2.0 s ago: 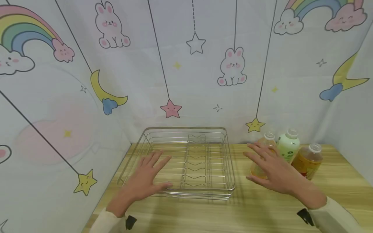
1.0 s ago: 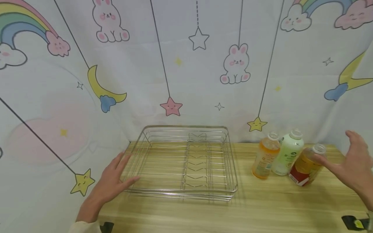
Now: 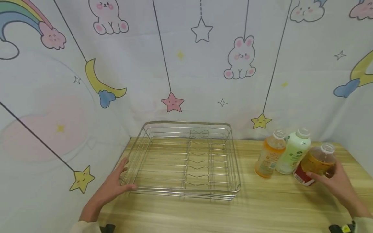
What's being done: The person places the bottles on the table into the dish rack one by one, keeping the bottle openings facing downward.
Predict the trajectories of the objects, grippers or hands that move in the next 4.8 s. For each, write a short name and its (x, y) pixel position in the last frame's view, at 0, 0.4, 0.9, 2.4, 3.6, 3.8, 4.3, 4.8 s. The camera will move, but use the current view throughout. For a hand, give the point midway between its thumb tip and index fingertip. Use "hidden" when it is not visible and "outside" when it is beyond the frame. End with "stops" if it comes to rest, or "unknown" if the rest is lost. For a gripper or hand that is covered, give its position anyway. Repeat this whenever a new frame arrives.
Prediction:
amber drink bottle with red and gold label: (314, 165) (314, 165) (323, 169) (317, 171) (253, 164) (245, 162) (233, 159) (225, 160)
right hand: (309, 160) (304, 163) (314, 166) (306, 165) (246, 160) (238, 159) (229, 158) (222, 158)

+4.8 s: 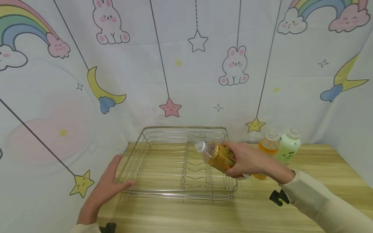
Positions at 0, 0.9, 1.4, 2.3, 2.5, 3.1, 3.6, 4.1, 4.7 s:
amber drink bottle with red and gold label: (221, 159) (207, 166) (203, 170) (201, 170) (204, 169) (207, 167) (206, 166) (212, 158) (221, 148)
left hand: (127, 165) (187, 164) (190, 167) (184, 166) (184, 165) (184, 163) (182, 163) (166, 158) (138, 156)
right hand: (218, 159) (207, 169) (204, 174) (216, 159) (224, 158) (223, 163) (223, 164) (229, 156) (238, 144)

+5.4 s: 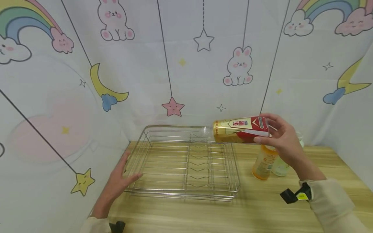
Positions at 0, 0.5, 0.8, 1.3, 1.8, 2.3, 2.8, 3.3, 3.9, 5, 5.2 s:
amber drink bottle with red and gold label: (237, 130) (240, 126) (238, 127) (233, 132) (227, 137) (222, 139) stops
left hand: (133, 160) (132, 165) (133, 168) stops
right hand: (253, 126) (254, 121) (251, 121) (238, 126) (229, 130) (224, 131) (226, 130) (230, 122) (317, 112) (298, 155) (294, 156)

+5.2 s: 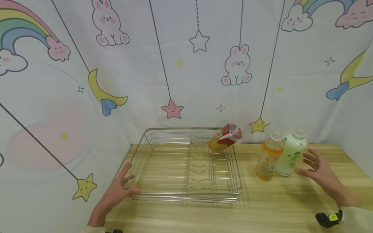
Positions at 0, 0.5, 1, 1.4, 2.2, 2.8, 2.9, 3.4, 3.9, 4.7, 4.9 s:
pale green bottle: (291, 153) (291, 153) (291, 153) (291, 152) (300, 158) (307, 178) (307, 182) (303, 192) (296, 188) (276, 175) (272, 172)
right hand: (297, 155) (288, 156) (282, 157) (277, 158) (286, 163) (295, 182) (294, 186) (288, 192) (282, 189) (263, 176) (261, 175)

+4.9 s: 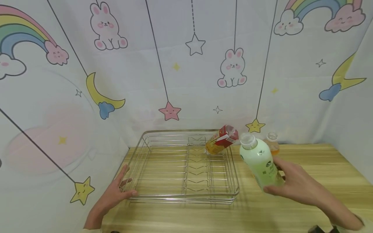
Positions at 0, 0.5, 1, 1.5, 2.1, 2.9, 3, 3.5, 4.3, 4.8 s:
pale green bottle: (261, 164) (248, 162) (233, 167) (221, 170) (213, 177) (210, 179) stops
left hand: (130, 174) (131, 173) (149, 172) (168, 172) (183, 173) (192, 179) (192, 180) (193, 181) (191, 181) (188, 180)
right hand: (257, 175) (249, 170) (240, 171) (234, 172) (230, 173) (226, 173) (226, 173) (225, 173) (222, 176) (225, 173)

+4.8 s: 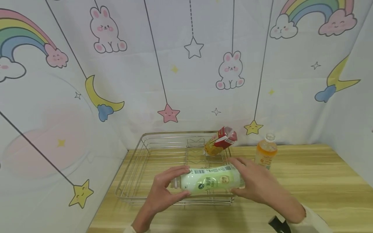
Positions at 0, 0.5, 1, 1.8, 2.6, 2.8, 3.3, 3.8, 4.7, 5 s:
pale green bottle: (210, 180) (209, 177) (212, 178) (214, 178) (218, 171) (221, 168) (229, 161) (237, 153) (247, 144) (248, 142)
left hand: (187, 181) (184, 180) (185, 179) (185, 178) (164, 171) (158, 170) (143, 170) (138, 170) (132, 174) (131, 177)
right hand: (224, 174) (234, 169) (236, 172) (237, 171) (241, 166) (244, 163) (254, 157) (261, 149) (270, 139) (270, 136)

